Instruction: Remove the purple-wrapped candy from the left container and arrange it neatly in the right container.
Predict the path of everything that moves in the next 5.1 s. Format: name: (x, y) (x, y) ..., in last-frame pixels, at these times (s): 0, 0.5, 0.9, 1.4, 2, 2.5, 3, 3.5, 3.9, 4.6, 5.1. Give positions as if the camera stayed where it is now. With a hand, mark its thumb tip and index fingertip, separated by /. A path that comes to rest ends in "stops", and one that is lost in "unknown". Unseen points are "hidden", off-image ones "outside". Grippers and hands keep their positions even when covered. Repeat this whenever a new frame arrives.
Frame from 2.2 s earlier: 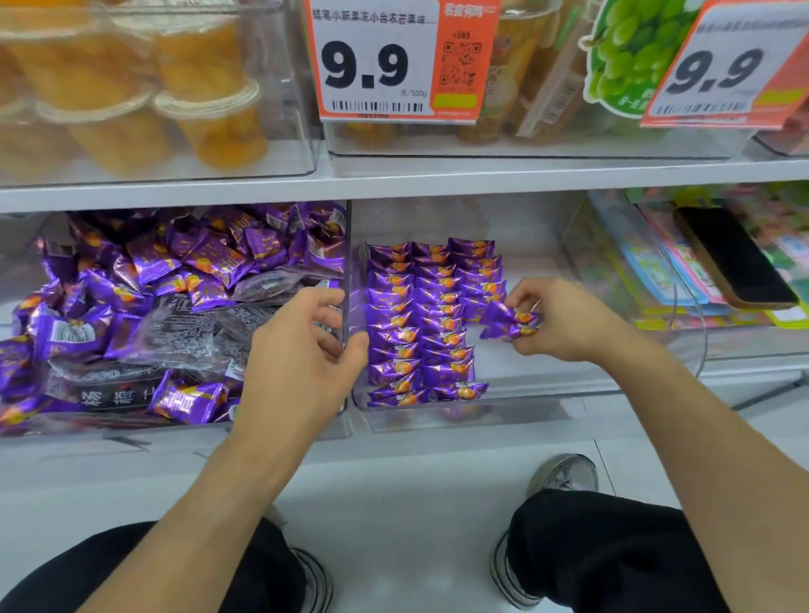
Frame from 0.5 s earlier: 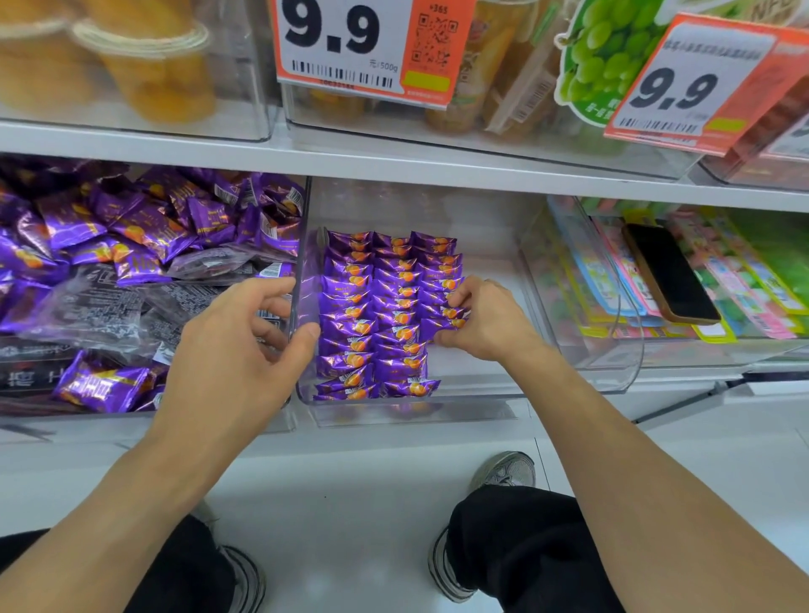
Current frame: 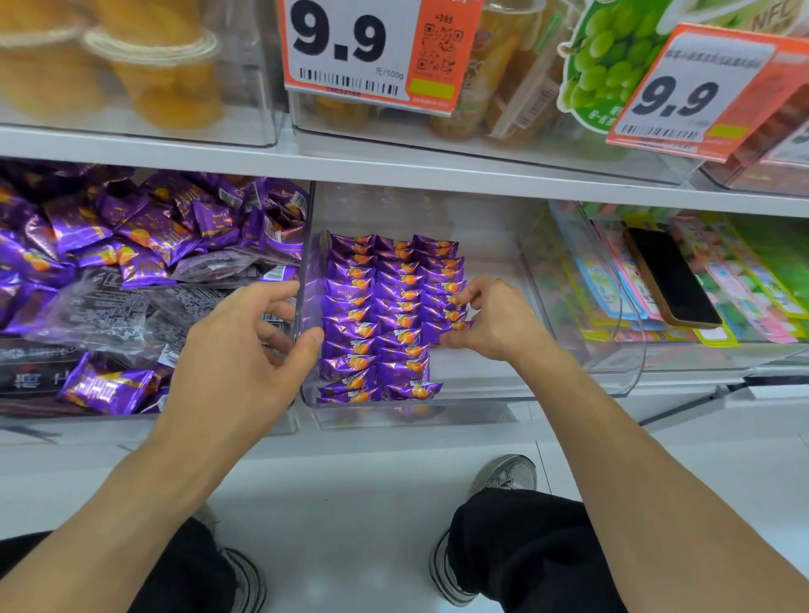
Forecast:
purple-wrapped candy: hidden hidden (21, 281) outside (142, 285) (297, 300) (328, 290) (346, 301) (331, 313) (384, 289) (457, 349)
purple-wrapped candy: hidden hidden (130, 244) (88, 268) (203, 256) (354, 290) (387, 277) (379, 253) (351, 292) (403, 281) (462, 341)
left hand: (319, 332)/(306, 289) (90, 308)/(75, 279) (73, 298)/(40, 262) outside (99, 261)/(129, 266) (305, 297)/(310, 276) (335, 279)/(345, 276) (321, 257)/(366, 270) (342, 266)/(369, 275) (381, 296)/(377, 259) (323, 320)/(309, 277)
right hand: (439, 342)/(461, 307) (248, 342)/(250, 329) (102, 282)/(133, 212) (65, 282)/(70, 260) (180, 296)/(184, 265) (326, 315)/(351, 272) (363, 313)/(396, 250) (392, 286)/(396, 245) (336, 338)/(364, 285) (387, 331)/(399, 273) (463, 371)/(457, 333)

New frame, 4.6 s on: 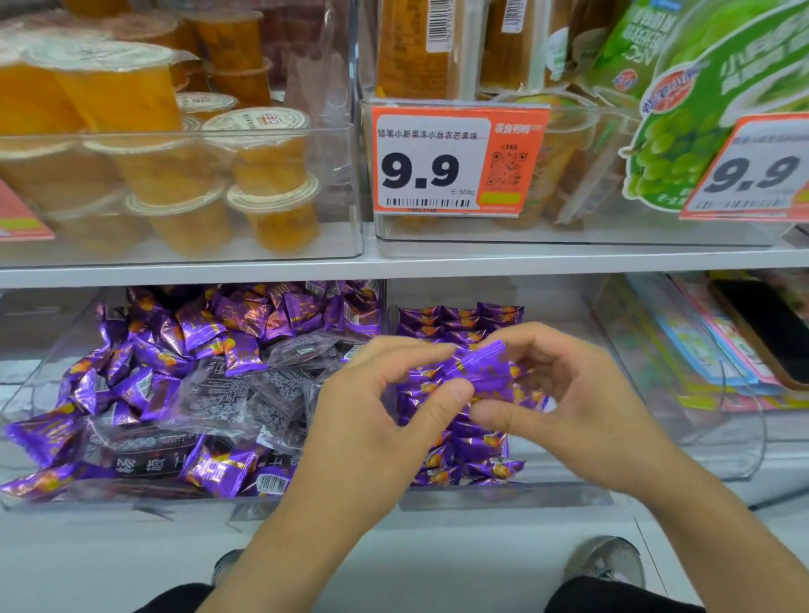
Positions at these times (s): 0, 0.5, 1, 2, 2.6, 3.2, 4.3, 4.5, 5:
purple-wrapped candy: (465, 377) (535, 421) (530, 431) hidden hidden hidden hidden hidden hidden
purple-wrapped candy: (483, 368) (539, 412) (529, 416) hidden hidden hidden hidden hidden hidden
purple-wrapped candy: hidden hidden hidden hidden (230, 370) (281, 420) (399, 382) (447, 444) (504, 452)
purple-wrapped candy: hidden hidden hidden hidden (329, 328) (349, 368) (490, 411) (535, 435) (560, 477)
left hand: (465, 386)/(456, 347) (403, 401)/(388, 360) (399, 407)/(386, 359) (306, 361)/(306, 354) (265, 379)/(243, 334) (283, 375)/(302, 393) (409, 378)/(394, 353) (454, 425)/(433, 390) (515, 438)/(523, 409)
right hand: (471, 418)/(478, 360) (544, 444)/(532, 403) (535, 458)/(541, 405) (358, 428)/(372, 418) (358, 341)/(343, 306) (390, 384)/(383, 350) (480, 375)/(471, 362) (521, 381)/(496, 387) (543, 419)/(522, 382)

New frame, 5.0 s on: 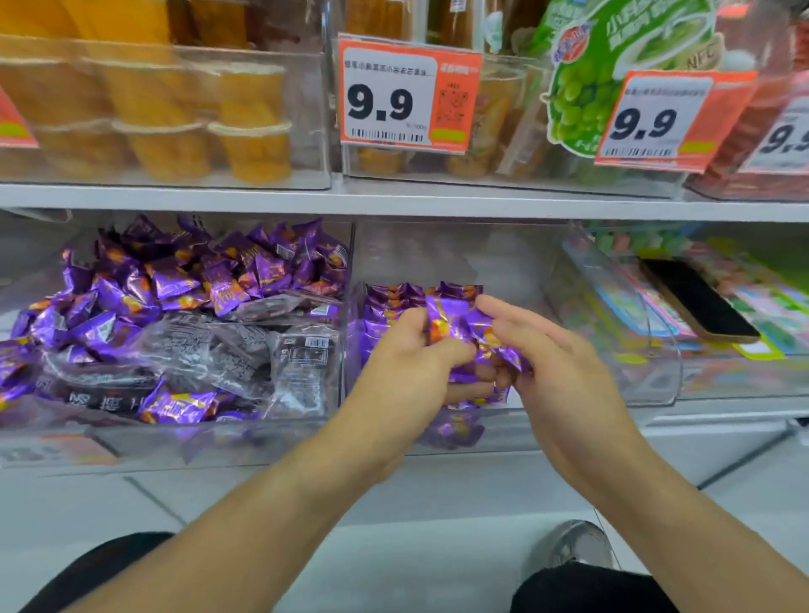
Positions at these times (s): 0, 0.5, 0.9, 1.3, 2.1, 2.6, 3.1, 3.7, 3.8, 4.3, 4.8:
purple-wrapped candy: (449, 326) (422, 315) (432, 330) (484, 318) (515, 366) (503, 402) stops
purple-wrapped candy: (496, 341) (450, 322) (491, 327) (486, 310) (526, 361) (497, 394) stops
left hand: (464, 347)/(473, 326) (432, 307)/(440, 326) (417, 294)/(462, 322) (473, 294)/(473, 325) (489, 392)/(481, 370) (463, 413)/(455, 404) (466, 414)/(458, 406) (469, 360)/(459, 371) (450, 339)/(441, 353) (227, 293)/(217, 261) (232, 289)/(215, 270)
right hand: (488, 328)/(470, 297) (440, 366)/(456, 325) (499, 337)/(480, 301) (480, 331)/(495, 303) (522, 392)/(511, 356) (516, 422)/(514, 391) (508, 412)/(522, 399) (512, 368)/(528, 360) (493, 341)/(506, 337) (265, 296)/(269, 277) (269, 279)/(272, 244)

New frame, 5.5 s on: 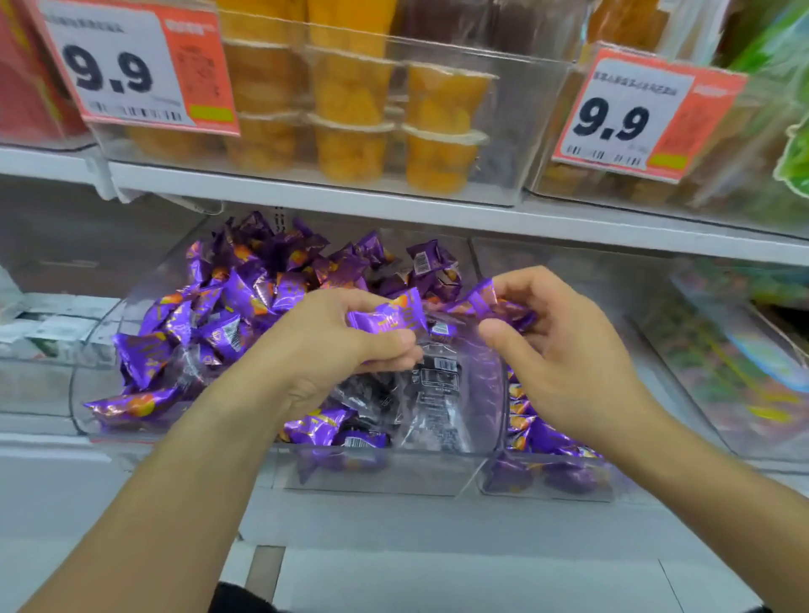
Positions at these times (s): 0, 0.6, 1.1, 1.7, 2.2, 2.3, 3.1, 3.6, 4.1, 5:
purple-wrapped candy: (389, 316) (530, 355) (598, 385) (600, 421) (609, 416) (614, 413) (590, 332) (587, 332) (585, 330) hidden
purple-wrapped candy: (483, 302) (759, 318) outside (777, 378) (778, 396) (769, 389) (626, 326) (623, 323) (619, 322) hidden
left hand: (409, 341)/(408, 329) (633, 357)/(629, 351) (676, 370)/(694, 372) (661, 385)/(673, 395) (675, 400)/(648, 354) (665, 397)/(638, 344) (632, 477)/(628, 468) (637, 477)/(627, 469) (638, 478)/(629, 470) (554, 335)/(549, 346)
right hand: (478, 324)/(477, 300) (645, 386)/(652, 313) (777, 367)/(760, 342) (726, 441)/(713, 398) (673, 445)/(647, 372) (671, 443)/(647, 375) (595, 350)/(598, 327) (593, 350)/(620, 318) (595, 343)/(616, 321) (587, 321)/(598, 317)

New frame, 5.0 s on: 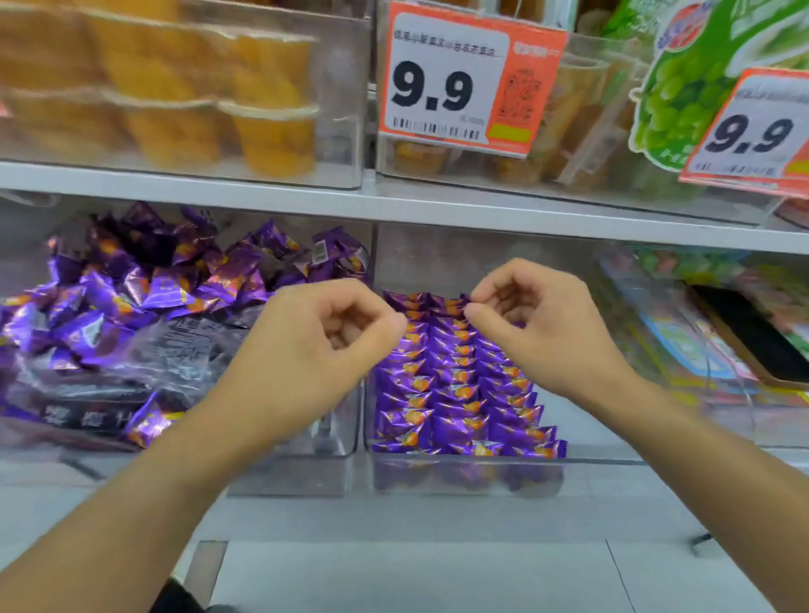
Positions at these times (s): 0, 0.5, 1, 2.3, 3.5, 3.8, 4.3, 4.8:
purple-wrapped candy: hidden hidden (256, 277) (518, 368) (569, 323) (541, 339) stops
purple-wrapped candy: hidden hidden (303, 276) (606, 325) (585, 324) (546, 332) stops
left hand: (407, 330)/(398, 341) (267, 317)/(262, 306) (249, 286)/(247, 254) (513, 328)/(549, 351) (565, 438)/(545, 410) (520, 474)/(519, 464) (530, 475)/(523, 467) (528, 474)/(523, 468)
right hand: (472, 311)/(477, 306) (302, 292)/(299, 248) (302, 299)/(297, 269) (629, 345)/(587, 330) (555, 342)/(575, 318) (535, 356)/(542, 323) (533, 355)/(554, 322) (529, 353)/(554, 315)

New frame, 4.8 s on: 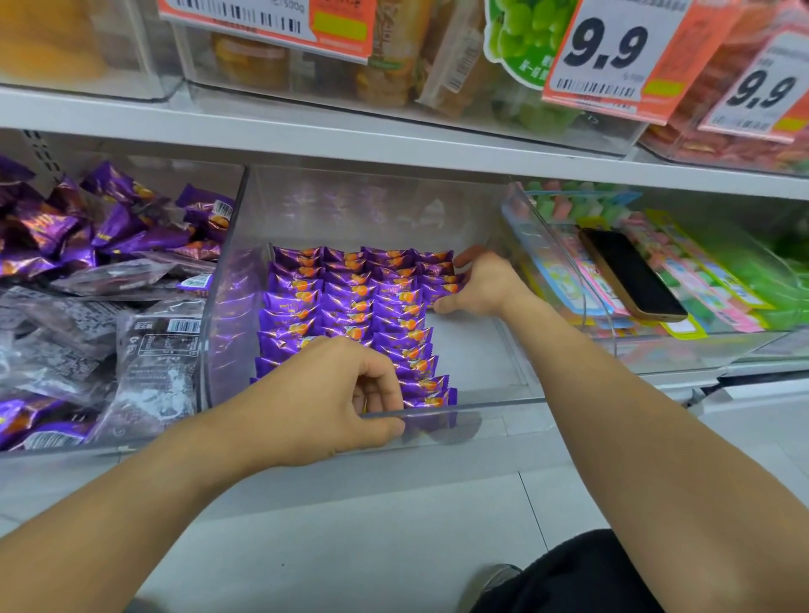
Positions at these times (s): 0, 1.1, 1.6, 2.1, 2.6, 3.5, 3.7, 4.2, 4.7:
purple-wrapped candy: (442, 282) hidden hidden hidden hidden hidden (445, 265) stops
purple-wrapped candy: hidden hidden (72, 253) (1, 235) (198, 292) (379, 315) (398, 320) (403, 315) (424, 347)
purple-wrapped candy: hidden hidden (119, 248) (74, 212) (315, 275) (464, 276) (446, 323) (432, 301) (441, 334)
left hand: (406, 427)/(399, 422) (83, 269)/(68, 232) (102, 265)/(79, 228) outside (212, 326)/(213, 223) (382, 306)/(394, 325) (390, 277)/(423, 320) (419, 331)/(428, 311) (414, 350)/(437, 321)
right hand: (431, 305)/(457, 265) (137, 293)/(135, 258) (128, 273)/(114, 230) (75, 195)/(90, 213) (303, 311)/(324, 287) (473, 323)/(482, 283) (450, 344)/(433, 329) (446, 347)/(455, 300) (420, 391)/(421, 316)

